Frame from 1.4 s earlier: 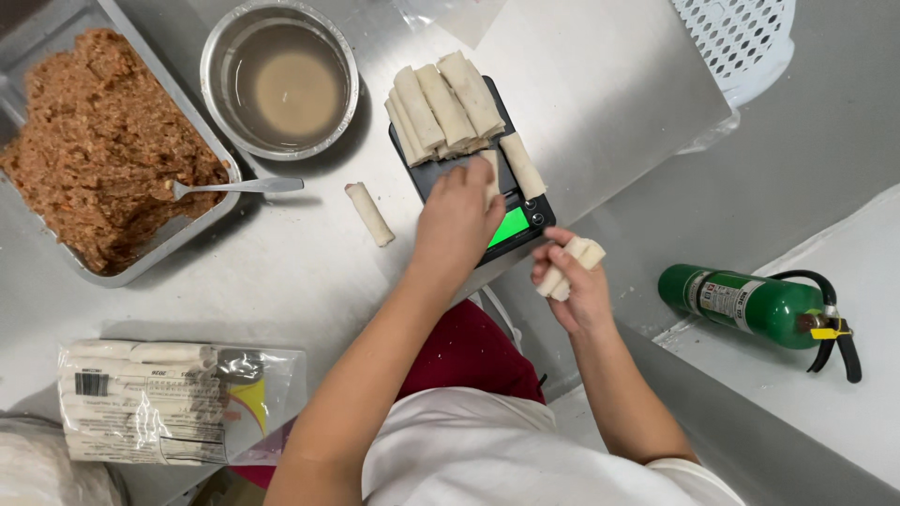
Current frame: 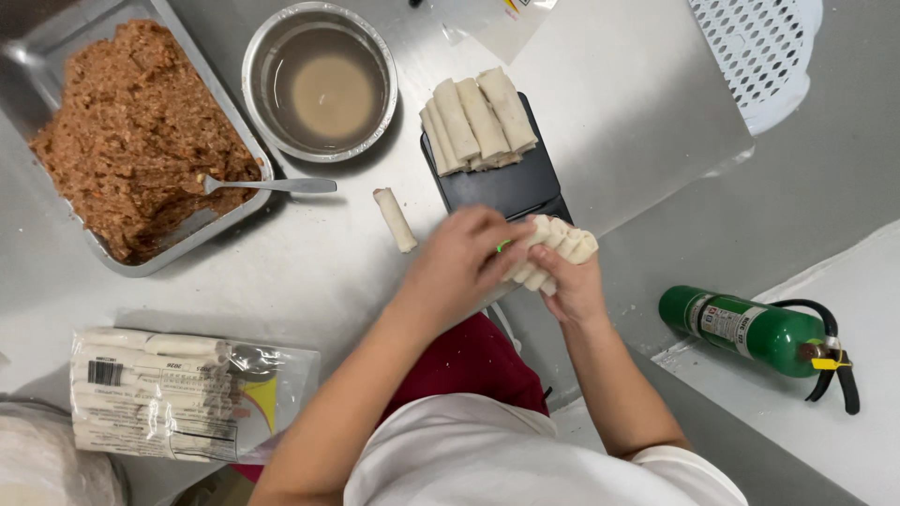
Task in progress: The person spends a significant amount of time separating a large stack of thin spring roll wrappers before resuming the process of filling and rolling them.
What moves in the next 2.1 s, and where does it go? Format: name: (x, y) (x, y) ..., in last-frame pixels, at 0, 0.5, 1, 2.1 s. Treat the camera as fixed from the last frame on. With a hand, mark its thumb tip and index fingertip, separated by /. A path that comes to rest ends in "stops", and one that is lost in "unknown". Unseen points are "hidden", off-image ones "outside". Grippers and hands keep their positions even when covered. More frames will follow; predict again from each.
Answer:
bunch of spring rolls: (553, 253) (547, 234) (526, 232) (525, 263)
spring roll: (395, 219) (395, 219) (395, 219) (414, 210)
left hand: (524, 258)/(529, 239) (452, 195)/(447, 148) (489, 253)/(493, 214) (365, 210)/(425, 196)
right hand: (536, 255)/(541, 227) (539, 230)/(531, 202) (500, 228)/(507, 207) (525, 265)/(514, 237)

